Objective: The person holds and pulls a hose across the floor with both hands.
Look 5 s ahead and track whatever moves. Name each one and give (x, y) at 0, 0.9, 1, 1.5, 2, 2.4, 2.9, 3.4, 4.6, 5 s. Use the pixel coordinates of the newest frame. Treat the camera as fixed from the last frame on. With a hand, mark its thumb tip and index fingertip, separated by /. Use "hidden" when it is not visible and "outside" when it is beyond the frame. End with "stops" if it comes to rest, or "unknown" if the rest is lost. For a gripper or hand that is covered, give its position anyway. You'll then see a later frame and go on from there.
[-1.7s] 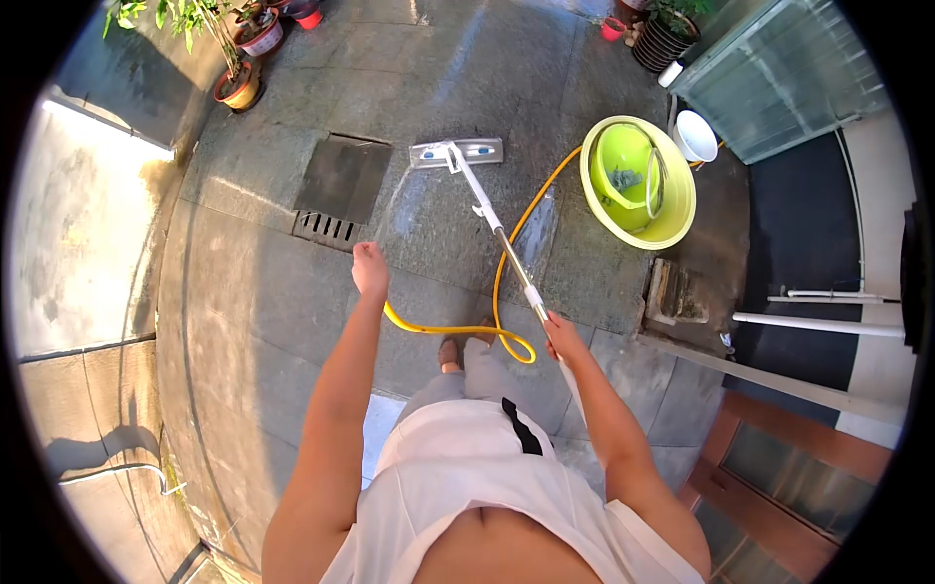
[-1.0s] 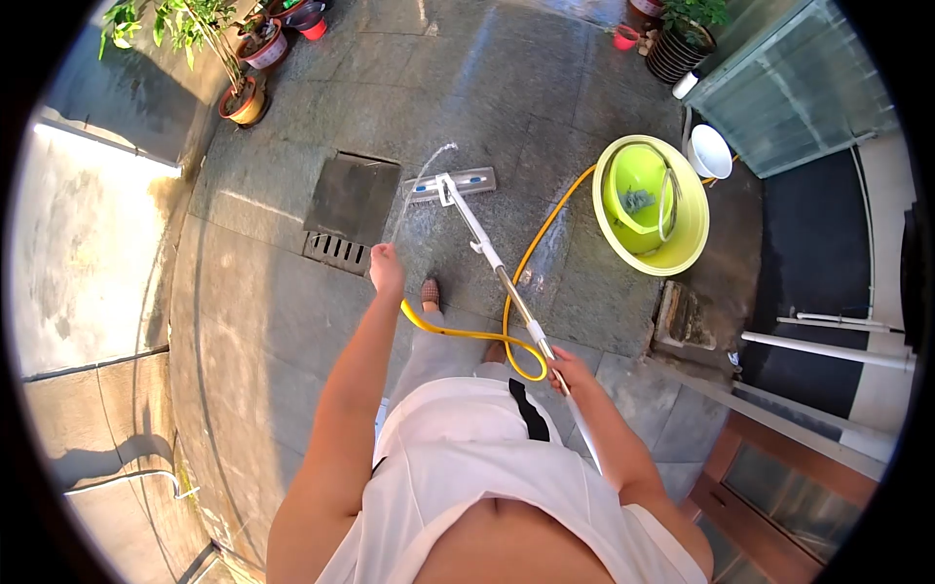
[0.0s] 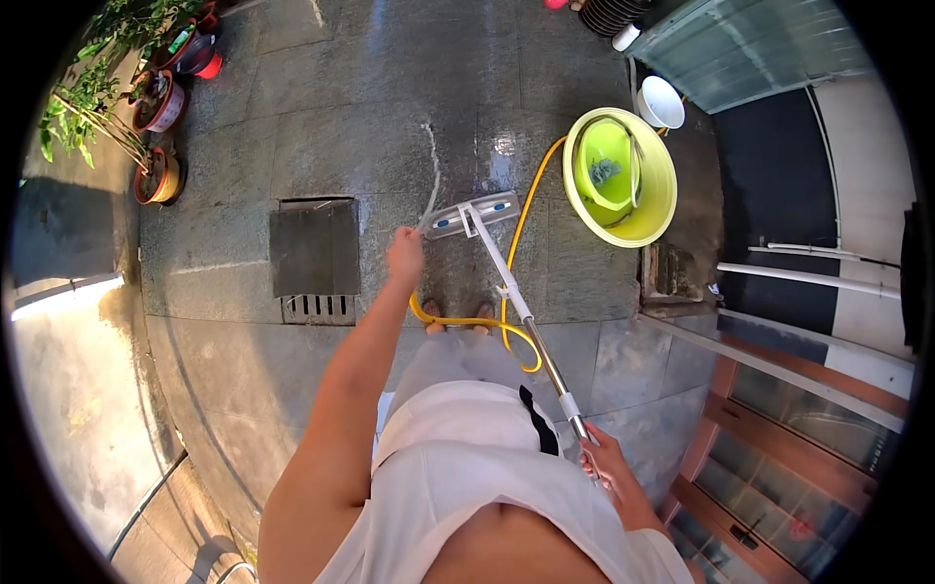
yellow garden hose: (489, 323) (531, 291) (542, 287) (563, 268) (554, 257) (559, 255) (578, 254) (560, 231) (541, 204) (562, 206)
long-handled floor scrub brush: (519, 304) (556, 205) (571, 222) (584, 252) (583, 229) (599, 298) (632, 288) (584, 179) (582, 162) (598, 190)
left hand: (414, 229)/(411, 233) (470, 183)/(464, 189) (490, 175)/(482, 180) (524, 170)/(518, 176) (511, 163)/(501, 170) (552, 194)/(542, 195) (570, 184)/(558, 184) (512, 126)/(500, 133) (490, 114)/(481, 119) (521, 130)/(510, 135)
right hand: (580, 441)/(582, 423) (591, 293)/(588, 283) (613, 336)/(608, 324) (614, 362)/(610, 351) (609, 353)/(605, 342) (622, 448)/(614, 438) (656, 399)/(652, 384) (606, 285)/(601, 273) (601, 231)/(595, 225) (618, 288)/(613, 278)

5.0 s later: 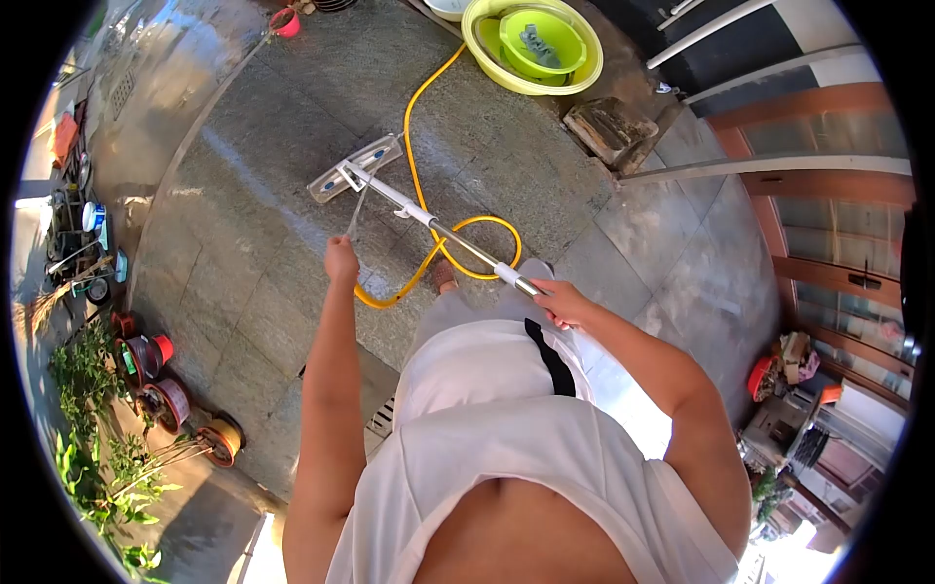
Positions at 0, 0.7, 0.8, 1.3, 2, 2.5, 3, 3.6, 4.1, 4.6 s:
yellow garden hose: (441, 242) (494, 262) (506, 274) (516, 293) (473, 275) (464, 294) (474, 327) (452, 345) (410, 360) (396, 378)
long-handled floor scrub brush: (441, 229) (559, 310) (574, 321) (569, 327) (424, 195) (485, 264) (465, 297) (442, 339) (347, 375) (296, 380)
left hand: (347, 235)/(347, 243) (440, 255)/(430, 258) (458, 268)/(448, 271) (417, 294)/(414, 302) (342, 285)/(347, 292) (355, 352)/(358, 356) (387, 397)/(392, 398) (357, 440)/(368, 438) (340, 443)/(346, 440) (333, 440)/(340, 438)
right hand: (535, 300)/(526, 285) (633, 387)/(630, 368) (644, 394)/(641, 376) (640, 399)/(636, 383) (479, 239)/(479, 224) (612, 313)/(600, 296) (572, 313)/(564, 303) (583, 356)/(570, 337) (432, 382)/(426, 363) (355, 379)/(352, 362)

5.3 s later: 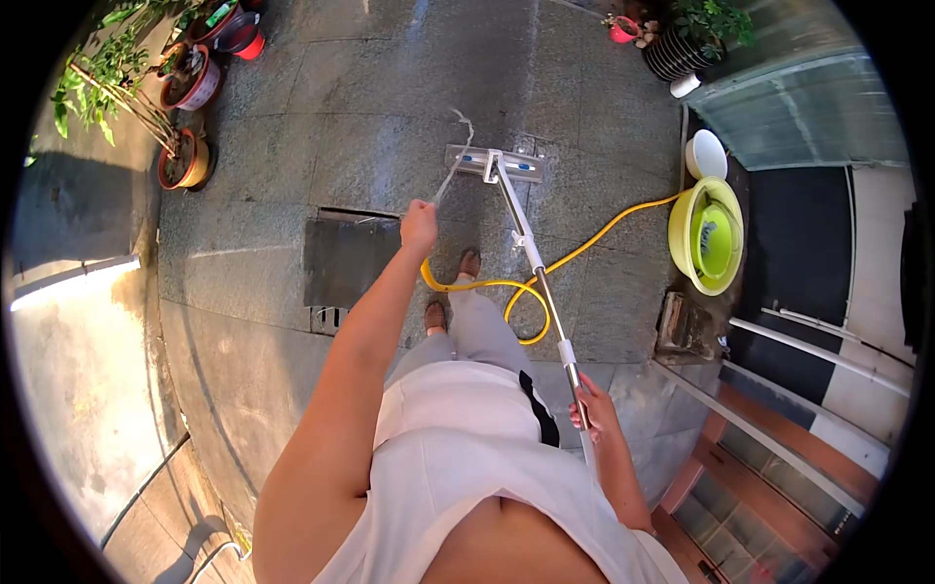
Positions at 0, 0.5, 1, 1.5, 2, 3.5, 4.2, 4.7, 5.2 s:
yellow garden hose: (526, 286) (548, 240) (531, 224) (477, 240) (423, 226) (391, 151) (382, 137) (357, 122) (375, 50)
long-handled floor scrub brush: (538, 270) (556, 94) (562, 109) (416, 222) (280, 164) (344, 32) (322, 105) (340, 50) outside
left hand: (431, 204)/(425, 209) (418, 152)/(417, 162) (362, 167)/(367, 176) (304, 214)/(312, 220) (254, 216)/(258, 222) (264, 113)/(268, 121) (274, 81)/(274, 89) (279, 56)/(280, 63) (283, 17)/(283, 23)
right hand: (576, 390)/(579, 374) (586, 159)/(585, 153) (648, 195)/(642, 182) (524, 320)/(519, 295) (332, 212)/(338, 201) (382, 58)/(388, 58) (315, 195)/(338, 186) (350, 104)/(362, 101) outside

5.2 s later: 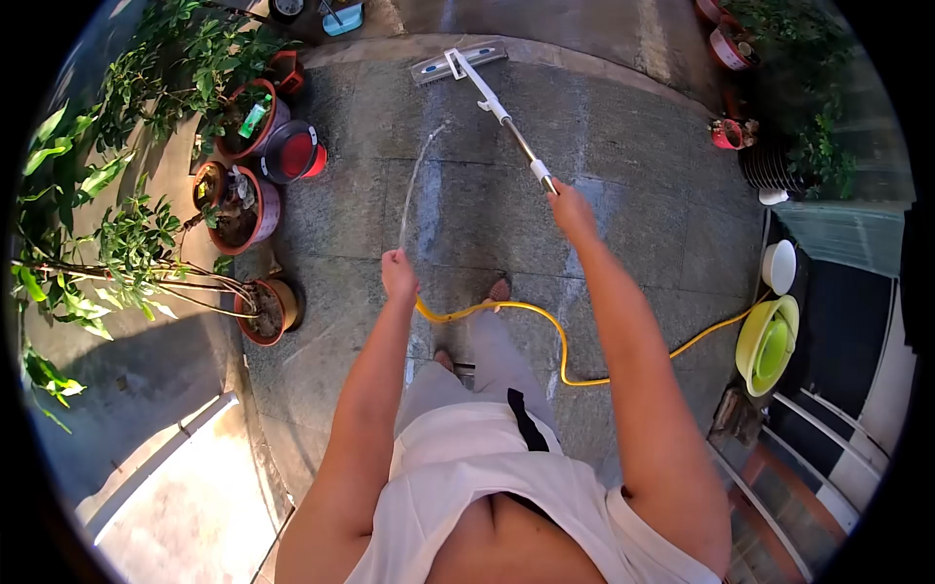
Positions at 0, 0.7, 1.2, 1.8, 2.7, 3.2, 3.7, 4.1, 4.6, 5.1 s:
yellow garden hose: (564, 365) (532, 370) (520, 372) (548, 372) (585, 388) (608, 387) (615, 399) (632, 399) (668, 366) (706, 297)
long-handled floor scrub brush: (508, 124) (502, 241) (410, 255) (400, 184) (540, 296) (574, 204) (583, 349) (619, 359) (665, 215) (693, 159)
left hand: (400, 247)/(402, 254) (381, 229)/(383, 236) (349, 234)/(351, 239) (348, 220)/(351, 227) (471, 214)/(466, 219) (508, 200)/(503, 206) (563, 226)/(554, 228) (619, 232)/(609, 234) (625, 143)/(619, 150) (647, 81)/(643, 87)
right hand: (553, 194)/(556, 180) (582, 383)/(585, 361) (469, 375)/(471, 359) (435, 257)/(434, 255) (527, 421)/(537, 412) (561, 281)/(564, 273) (548, 481)/(556, 468) (581, 479)/(588, 466) (650, 309)/(651, 304) (689, 268)/(687, 262)

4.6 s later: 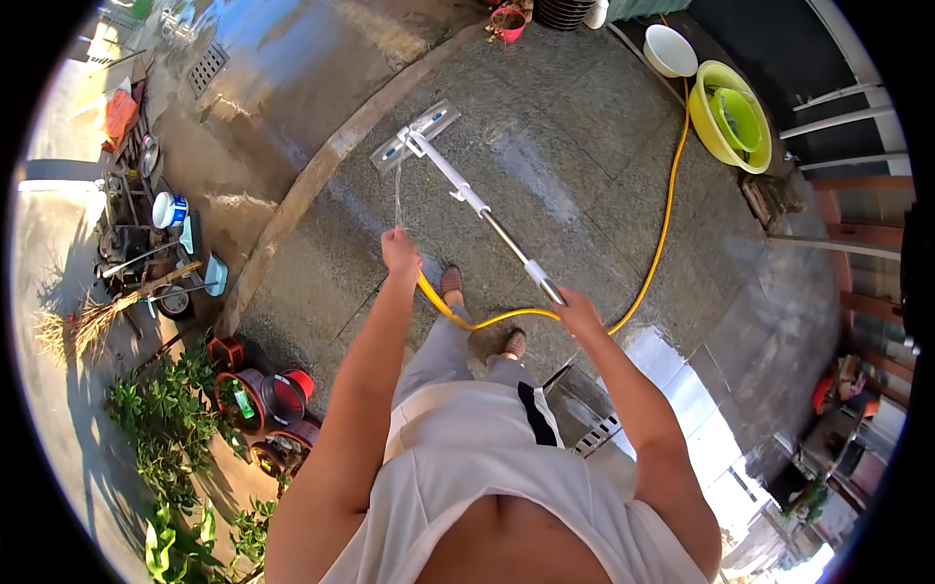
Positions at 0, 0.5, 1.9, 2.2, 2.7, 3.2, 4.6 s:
yellow garden hose: (617, 327) (578, 264) (611, 182) (592, 171) (559, 151) (445, 122) (335, 89)
long-handled floor scrub brush: (491, 220) (450, 162) (535, 76) (529, 74) (436, 41) (401, 73) (278, 65)
left hand: (397, 226)/(402, 232) (354, 160)/(360, 166) (435, 67)/(434, 76) (390, 75)/(393, 83) (312, 126)/(322, 125) (307, 120)/(314, 122) (247, 118)/(255, 118)
right hand: (554, 307)/(556, 294) (528, 275)/(531, 259) (641, 162)/(637, 152) (653, 133)/(649, 124) (529, 72)/(528, 62) (504, 71)/(503, 67) (326, 59)/(327, 54)

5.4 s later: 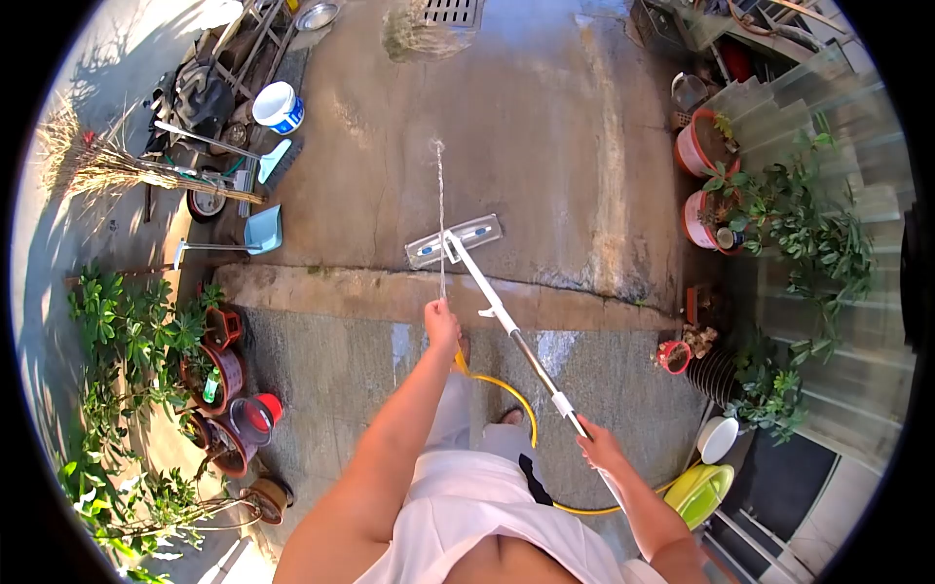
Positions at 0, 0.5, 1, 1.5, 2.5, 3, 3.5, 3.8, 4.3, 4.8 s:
yellow garden hose: (529, 412) (534, 413) (534, 444) (526, 506) (423, 358) (505, 450) (535, 517) (541, 513) (541, 500) (554, 538)
long-handled floor scrub brush: (516, 334) (459, 219) (458, 254) (475, 355) (396, 116) (460, 249) (482, 426) (478, 381) (476, 411) (490, 510)
left hand: (440, 298)/(444, 304) (416, 292)/(421, 298) (429, 313)/(432, 319) (440, 341)/(444, 346) (375, 264)/(378, 272) (413, 302)/(413, 309) (482, 347)/(480, 349) (485, 315)/(482, 323) (500, 323)/(494, 329) (567, 458)/(558, 455)
right hand: (577, 440)/(579, 418) (493, 290)/(494, 279) (495, 355)/(494, 349) (531, 492)/(533, 463) (406, 189)/(426, 169) (493, 385)/(509, 356) (476, 550)/(476, 556) (472, 440)/(470, 451) (441, 491)/(438, 497) (414, 551)/(408, 548)

